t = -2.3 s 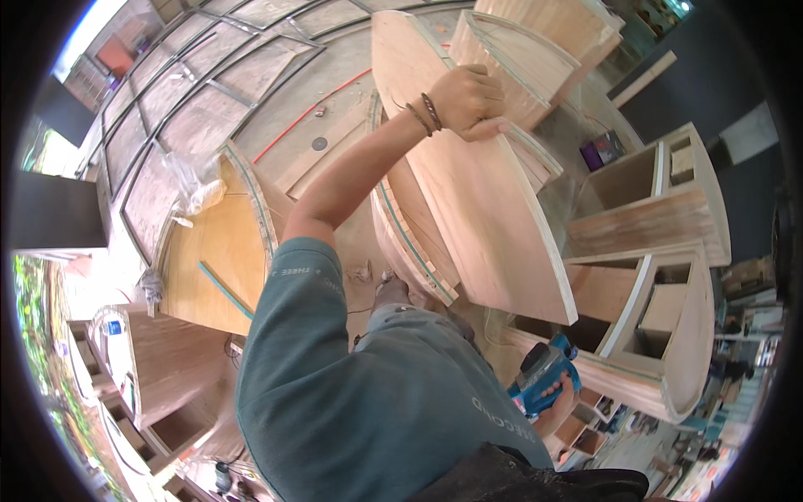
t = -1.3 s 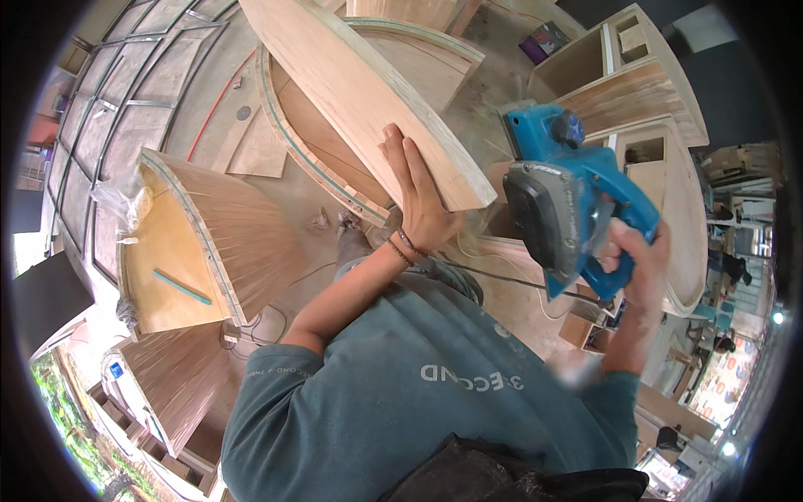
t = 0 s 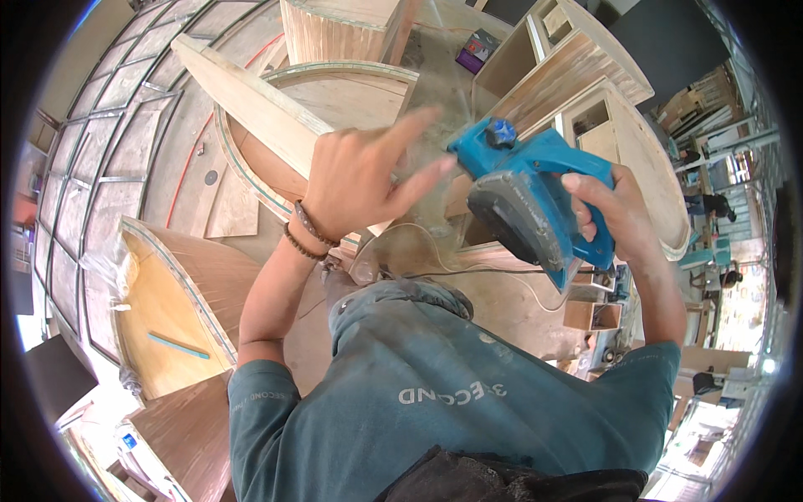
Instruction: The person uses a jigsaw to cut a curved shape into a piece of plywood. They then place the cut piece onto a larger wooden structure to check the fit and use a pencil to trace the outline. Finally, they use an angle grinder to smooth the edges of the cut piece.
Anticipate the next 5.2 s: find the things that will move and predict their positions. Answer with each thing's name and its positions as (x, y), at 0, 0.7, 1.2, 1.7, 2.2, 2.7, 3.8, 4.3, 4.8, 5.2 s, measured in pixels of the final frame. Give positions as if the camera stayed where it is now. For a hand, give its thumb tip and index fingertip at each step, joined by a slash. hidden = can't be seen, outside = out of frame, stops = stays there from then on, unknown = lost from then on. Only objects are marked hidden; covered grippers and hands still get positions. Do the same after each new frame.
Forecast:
plywood panel with one white face: (279, 123) (279, 123) (279, 123) (279, 123) (298, 121) (315, 133) (313, 129) (308, 128) (304, 122) (304, 122)
blue electric planer: (533, 201) (504, 185) (507, 183) (501, 199) (554, 200) (526, 197) (465, 189) (435, 171) (395, 145) (355, 118)
left hand: (433, 173)/(427, 118) (455, 160)/(437, 138) (460, 155)/(438, 138) (465, 148)/(440, 129) (442, 181)/(379, 125) (410, 189)/(349, 152) (423, 188)/(354, 156) (421, 196)/(353, 161) (424, 199)/(360, 162) (431, 204)/(372, 165)
right hand: (569, 174)/(574, 197) (514, 183)/(516, 176) (521, 189)/(520, 181) (518, 187)/(528, 207) (639, 186)/(606, 188) (630, 144)/(594, 185) (556, 123)/(558, 183) (515, 88)/(531, 159) (455, 40)/(476, 111) (392, 10)/(427, 74)

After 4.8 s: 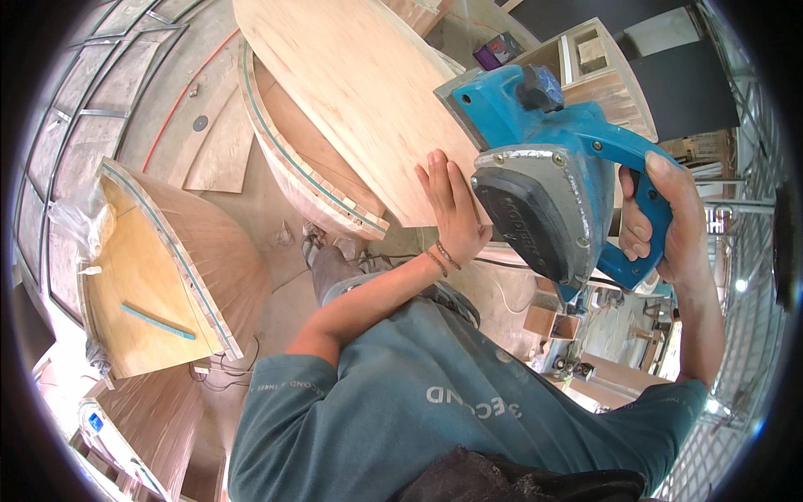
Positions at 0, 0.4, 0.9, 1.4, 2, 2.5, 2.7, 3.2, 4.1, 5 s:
plywood panel with one white face: (361, 90) (355, 87) (347, 83) (343, 88) (349, 79) (345, 70) (342, 72) (343, 68) (343, 66) (346, 83)
blue electric planer: (552, 186) (531, 146) (500, 100) (447, 35) outside outside outside outside (487, 1) (550, 154)
left hand: (485, 209)/(450, 162) (486, 214)/(453, 166) (479, 213)/(452, 169) (491, 215)/(454, 170) (490, 223)/(463, 175) (489, 217)/(465, 177) (489, 218)/(465, 176) (486, 219)/(466, 182) (474, 219)/(451, 173) (473, 214)/(454, 170)
right hand: (656, 148)/(628, 191) (637, 96)/(614, 149) (599, 32)/(588, 91) outside outside unknown

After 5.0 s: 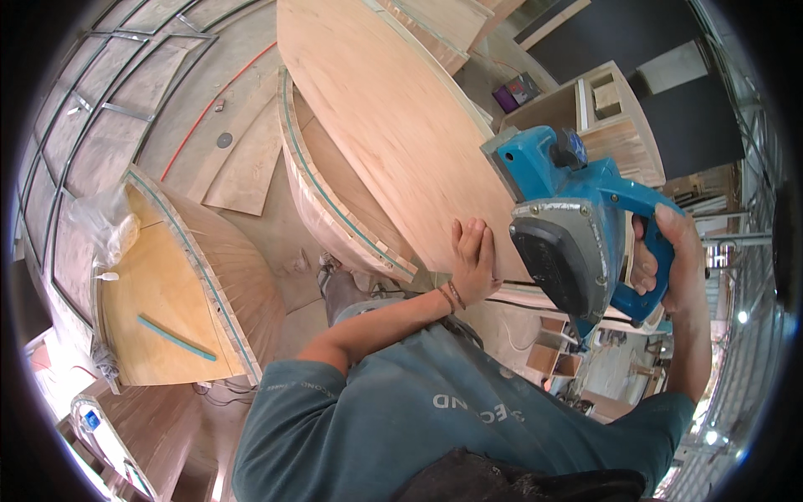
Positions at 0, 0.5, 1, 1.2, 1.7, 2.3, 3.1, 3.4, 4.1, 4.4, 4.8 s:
plywood panel with one white face: (395, 136) (398, 128) (400, 126) (400, 125) (402, 124) (415, 138) (421, 158) (414, 147) (394, 125) stops
blue electric planer: (580, 232) (532, 134) (408, 5) outside outside (624, 227) (596, 285) (589, 255) (488, 76) (409, 5) outside
right hand: (664, 199)/(643, 234) (604, 69)/(595, 111) outside outside outside (704, 196)/(670, 211) (670, 288)/(649, 304) (667, 241)/(643, 267) (544, 2)/(546, 44) outside outside

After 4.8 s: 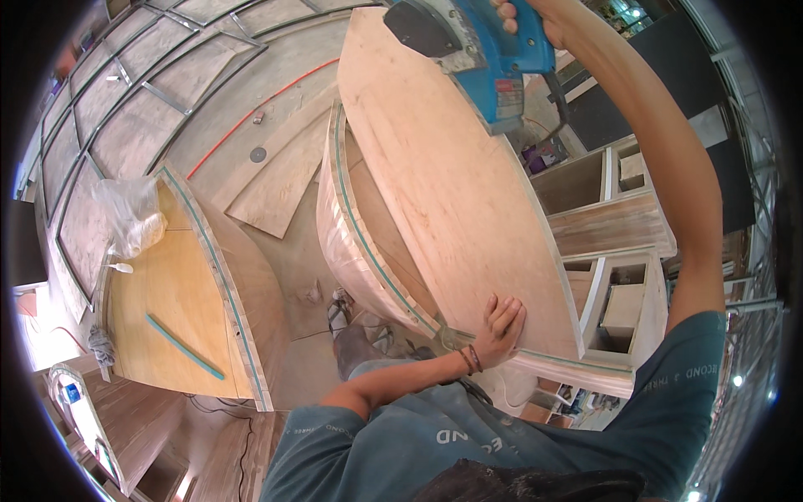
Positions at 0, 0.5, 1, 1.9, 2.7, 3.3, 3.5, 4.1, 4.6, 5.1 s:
plywood panel with one white face: (445, 186) (444, 179) (449, 200) (464, 249) (420, 267) (390, 275) (438, 231) (498, 190) (474, 187) (491, 208)
blue electric planer: (474, 40) outside (649, 207) (583, 220) (573, 225) stops
left hand: (515, 336)/(522, 310) (512, 336)/(519, 308) (534, 358)/(548, 337) (473, 300)/(418, 251) (406, 339)/(385, 295) (337, 391)/(319, 338) (348, 344)/(346, 315) (433, 243)/(430, 246) (421, 241)/(421, 246) (511, 302)/(480, 250)
right hand: outside outside (626, 123)/(616, 140) (506, 172)/(506, 175) (478, 216)/(480, 213) (469, 258)/(452, 245) (531, 224)/(516, 215) (582, 202)/(578, 196) (553, 200)/(562, 204) (540, 214)/(546, 210)

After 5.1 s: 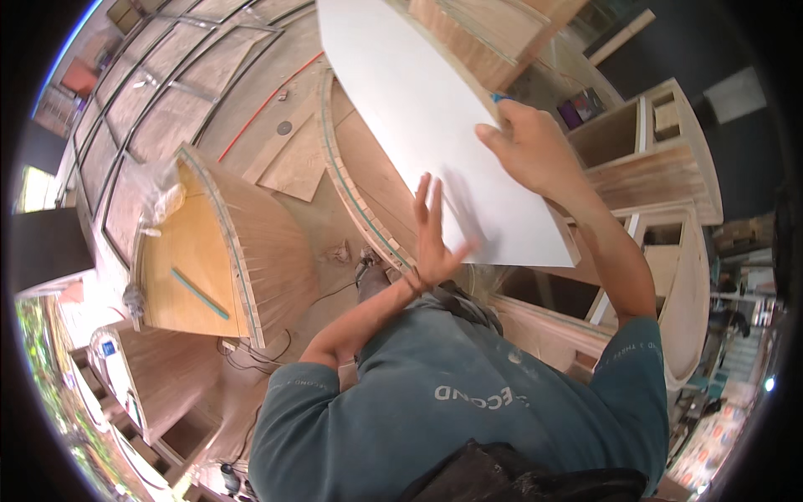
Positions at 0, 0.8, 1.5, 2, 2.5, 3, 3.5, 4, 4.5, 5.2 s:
plywood panel with one white face: (433, 132) (447, 146) (457, 156) (440, 153) (437, 148) (434, 138) (427, 133) stops
blue electric planer: (499, 100) (498, 132) (625, 277) (610, 317) (603, 298) (587, 260) (559, 201) (503, 110) (442, 27) outside
left hand: (480, 240)/(438, 181) (535, 243)/(498, 203) (530, 242)/(489, 201) (536, 247)/(493, 203) (549, 255)/(499, 205) (552, 254)/(499, 206) (537, 251)/(505, 207) (540, 251)/(507, 211) (538, 265)/(514, 216) (538, 272)/(518, 217)
right hand: (481, 129)/(501, 128) (485, 120)/(494, 122) (689, 261)/(659, 262) (677, 331)/(661, 333) (667, 311)/(655, 323) (659, 258)/(650, 280) (625, 163)/(625, 196) (537, 31)/(554, 66) outside outside

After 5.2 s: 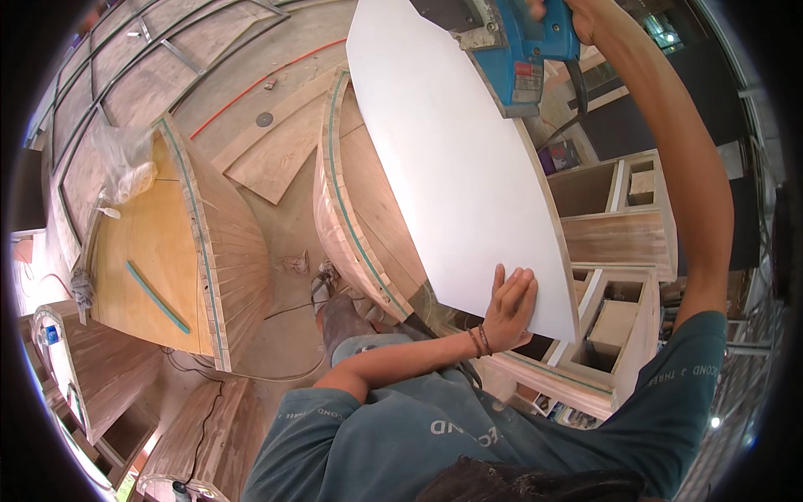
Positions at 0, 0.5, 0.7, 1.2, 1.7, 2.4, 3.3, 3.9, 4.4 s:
plywood panel with one white face: (452, 169) (458, 163) (457, 160) (453, 147) (478, 201) (470, 199) (452, 159) stops
blue electric planer: (508, 28) (487, 4) outside (542, 15) (624, 334) (606, 343) (571, 157) (507, 31) outside
left hand: (528, 326)/(531, 281) (530, 326)/(536, 283) (530, 327)/(536, 286) (532, 310)/(532, 272) (547, 311)/(522, 262) (551, 311)/(524, 266) (530, 320)/(531, 276) stops
right hand: outside outside outside outside (697, 324)/(667, 335) (656, 355)/(645, 367) (633, 115)/(628, 141) outside outside

